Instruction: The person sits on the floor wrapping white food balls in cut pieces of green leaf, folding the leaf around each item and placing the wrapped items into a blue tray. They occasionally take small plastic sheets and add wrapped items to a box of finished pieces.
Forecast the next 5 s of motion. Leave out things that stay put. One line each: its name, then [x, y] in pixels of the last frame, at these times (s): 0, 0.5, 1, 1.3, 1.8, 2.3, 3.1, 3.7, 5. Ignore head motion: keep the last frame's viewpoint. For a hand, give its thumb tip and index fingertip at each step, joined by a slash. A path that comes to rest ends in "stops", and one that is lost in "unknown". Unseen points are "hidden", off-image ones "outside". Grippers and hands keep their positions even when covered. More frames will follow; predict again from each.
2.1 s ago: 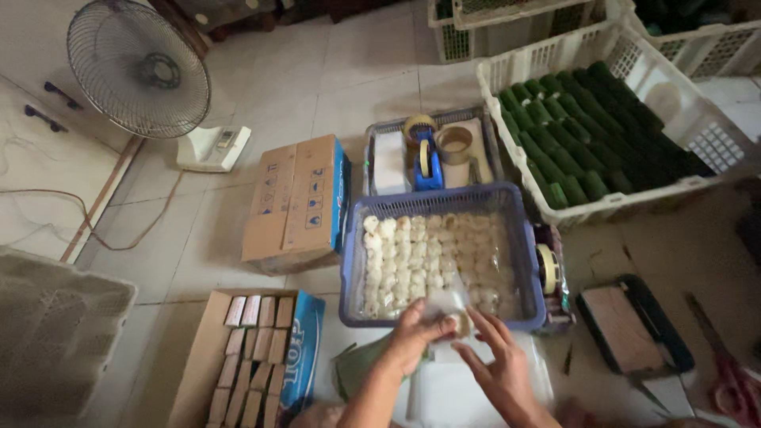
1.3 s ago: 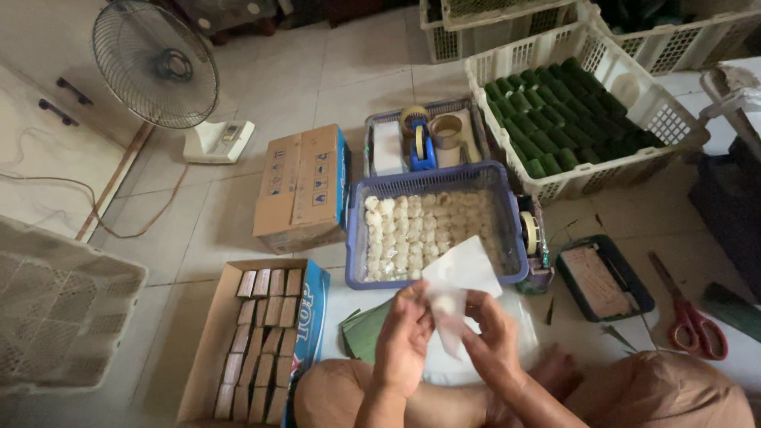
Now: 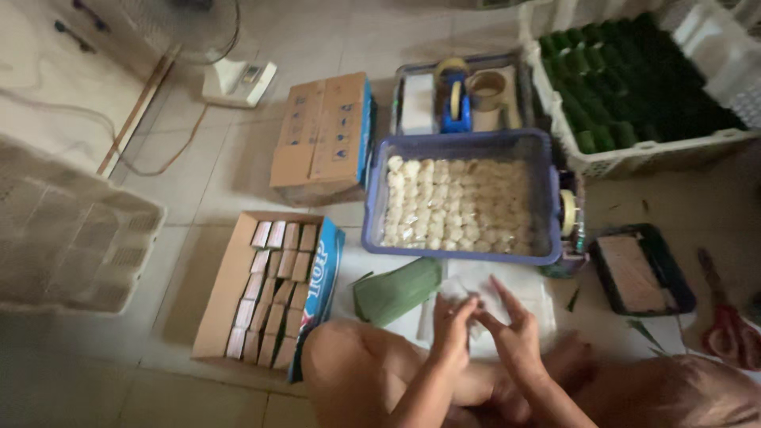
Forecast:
translucent plastic sheet: [466, 300] [475, 303] [493, 308] [471, 297] [459, 301] hidden hidden hidden hidden
white food balls: [466, 306] [487, 309] [504, 311] [483, 297] [465, 299] hidden hidden hidden hidden
green leaf wrapper: [397, 290] [397, 290] [382, 279] [410, 298] [436, 322] [471, 303] [471, 305] [500, 281] [467, 297]
left hand: [473, 296]/[462, 282] [413, 295]/[396, 285] [368, 280]/[360, 279] [390, 281]/[402, 274] [419, 280]/[463, 272] [464, 294]/[453, 271] [467, 306]/[450, 282] [462, 269]/[440, 266] [449, 296]/[447, 285]
right hand: [476, 313]/[490, 284] [488, 313]/[483, 303] [511, 303]/[503, 294] [492, 303]/[491, 286] [466, 312]/[469, 293] [470, 306]/[484, 283] [478, 313]/[484, 299] [499, 285]/[513, 278] [482, 299]/[488, 290]

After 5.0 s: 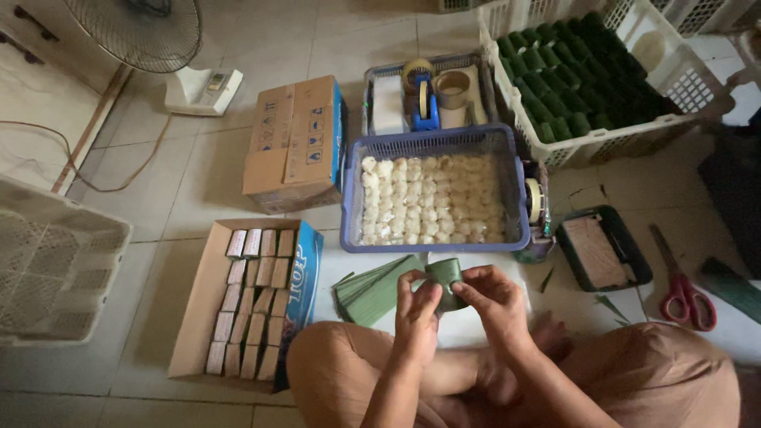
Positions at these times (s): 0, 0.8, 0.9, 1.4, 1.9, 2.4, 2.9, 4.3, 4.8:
green leaf wrapper: [446, 283] [447, 308] [442, 307] [447, 292] [442, 296] [449, 297] [443, 299] [436, 293] [420, 297]
pink paper label: hidden hidden hidden hidden [586, 246] [586, 246] [589, 246] [464, 277] [434, 303]
left hand: [429, 287]/[426, 277] [453, 300]/[439, 283] [447, 299]/[439, 284] [450, 286]/[441, 268] [447, 290]/[436, 271] [454, 292]/[442, 271] [450, 293]/[434, 269] [447, 290]/[424, 259] [433, 285]/[410, 267]
right hand: [460, 289]/[465, 280] [492, 287]/[490, 283] [531, 266]/[530, 265] [591, 251]/[594, 241] [592, 249]/[599, 240] [593, 245]/[605, 243] [596, 242]/[608, 241] [476, 283]/[476, 276] [448, 302]/[448, 280]

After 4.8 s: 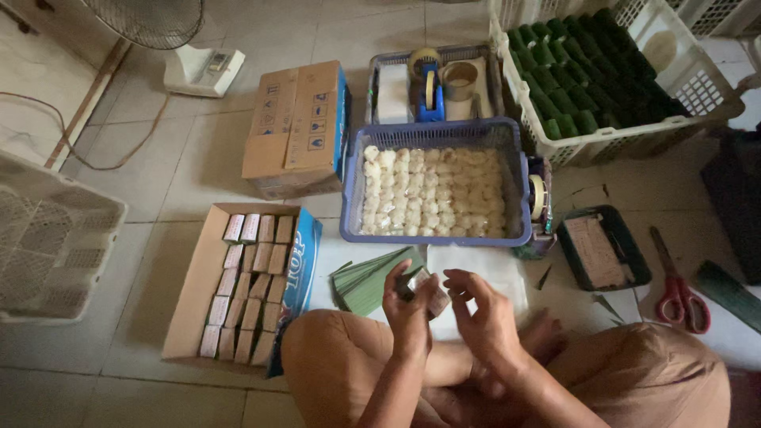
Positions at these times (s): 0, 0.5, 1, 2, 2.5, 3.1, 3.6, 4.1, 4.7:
green leaf wrapper: [419, 289] [439, 287] [471, 288] [456, 276] [441, 297] [240, 253] [244, 252] stops
pink paper label: [433, 295] [442, 284] [453, 289] [451, 281] [441, 300] [239, 252] [243, 251] stops
translucent plastic sheet: hidden hidden hidden hidden hidden [424, 302] [424, 302] [452, 308] [440, 302]
left hand: [433, 278]/[410, 259] [442, 286]/[439, 271] [469, 285]/[467, 278] [461, 297]/[456, 287] [439, 313]/[426, 283] [252, 248]/[224, 246] [262, 239]/[244, 238] [427, 302]/[409, 294] [403, 285]/[399, 280]
right hand: [447, 295]/[449, 273] [467, 297]/[456, 273] [535, 233]/[534, 235] [469, 286]/[479, 263] [452, 302]/[441, 284] [431, 315]/[429, 291] [462, 300]/[461, 284] [483, 311]/[491, 304] [466, 309]/[469, 305]

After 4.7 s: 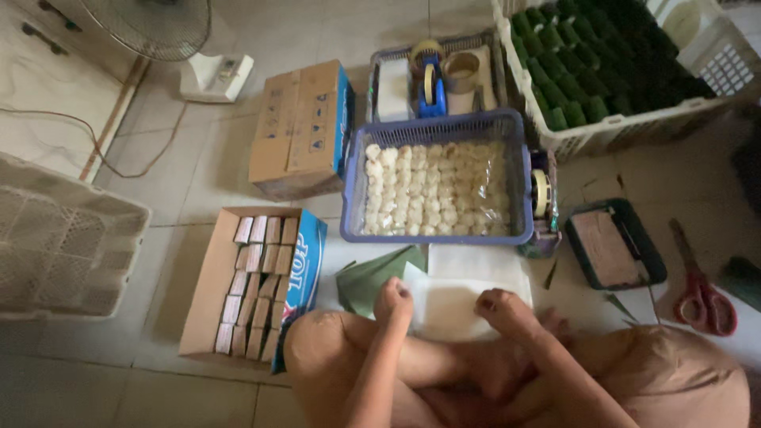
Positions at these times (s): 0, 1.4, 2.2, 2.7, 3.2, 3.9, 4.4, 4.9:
translucent plastic sheet: [442, 300] [375, 140] [462, 229] [475, 294] [432, 277] [432, 296] [458, 290] [468, 291]
white food balls: [373, 152] [382, 159] [451, 249] [464, 286] [435, 287] [439, 299] [469, 293] [479, 296]
left hand: [407, 283]/[403, 278] [389, 156]/[392, 150] [454, 250]/[449, 242] [450, 288]/[438, 246] [434, 291]/[397, 263] [448, 289]/[442, 278] [403, 303]/[382, 276] [357, 273]/[351, 270]
right hand: [472, 307]/[475, 302] [451, 313]/[449, 300] [469, 276]/[479, 248] [466, 311]/[474, 278] [455, 302]/[468, 276] [450, 308]/[462, 274] [471, 299]/[466, 289] [478, 292]/[476, 284]

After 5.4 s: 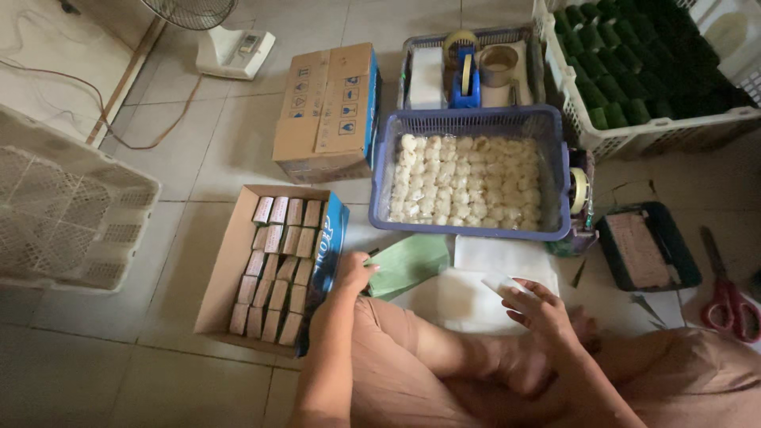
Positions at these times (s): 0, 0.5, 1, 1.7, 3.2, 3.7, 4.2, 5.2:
translucent plastic sheet: [504, 288] [484, 275] [486, 283] hidden hidden hidden hidden hidden
white food balls: [514, 290] [498, 276] hidden hidden hidden hidden hidden hidden
green leaf wrapper: [408, 263] [428, 278] [479, 301] [491, 269] [505, 268] [475, 268] [475, 288] [494, 285]
pink paper label: hidden hidden hidden hidden hidden hidden [641, 246] [633, 233]
left hand: [387, 263]/[375, 257] [402, 259]/[416, 253] [455, 270]/[479, 260] [479, 281]/[482, 255] [431, 251]/[425, 249] [468, 269]/[458, 256] [480, 289]/[472, 274] [492, 283]/[484, 262]
right hand: [519, 288]/[515, 281] [501, 282]/[501, 266] [485, 291]/[487, 280] [486, 292]/[496, 264] [497, 266]/[505, 256] [486, 272]/[489, 265] [502, 288]/[501, 283] [632, 242]/[638, 235]

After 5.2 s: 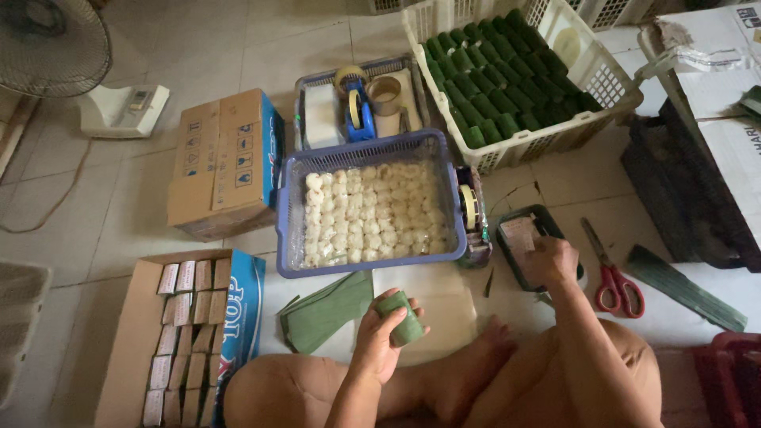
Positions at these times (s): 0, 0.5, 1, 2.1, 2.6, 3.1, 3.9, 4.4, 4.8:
green leaf wrapper: [400, 317] [372, 315] [351, 320] [411, 311] [403, 296] [375, 302] [332, 314] [150, 312] [155, 311]
pink paper label: [521, 238] [421, 347] [338, 326] [382, 311] [375, 306] [352, 309] [301, 322] [122, 317] [133, 312]
left hand: [403, 313]/[395, 292] [376, 313]/[361, 290] [360, 322]/[348, 299] [392, 300]/[395, 300] [398, 302]/[391, 296] [381, 320]/[377, 317] [323, 325]/[309, 308] [160, 304]/[128, 303] [187, 289]/[145, 296]
right hand: [528, 243]/[533, 235] [446, 307]/[440, 303] [373, 322]/[373, 311] [479, 244]/[482, 244] [486, 254]/[488, 250] [421, 291]/[420, 292] [354, 321]/[343, 285] [379, 321]/[376, 297] [421, 306]/[421, 290]

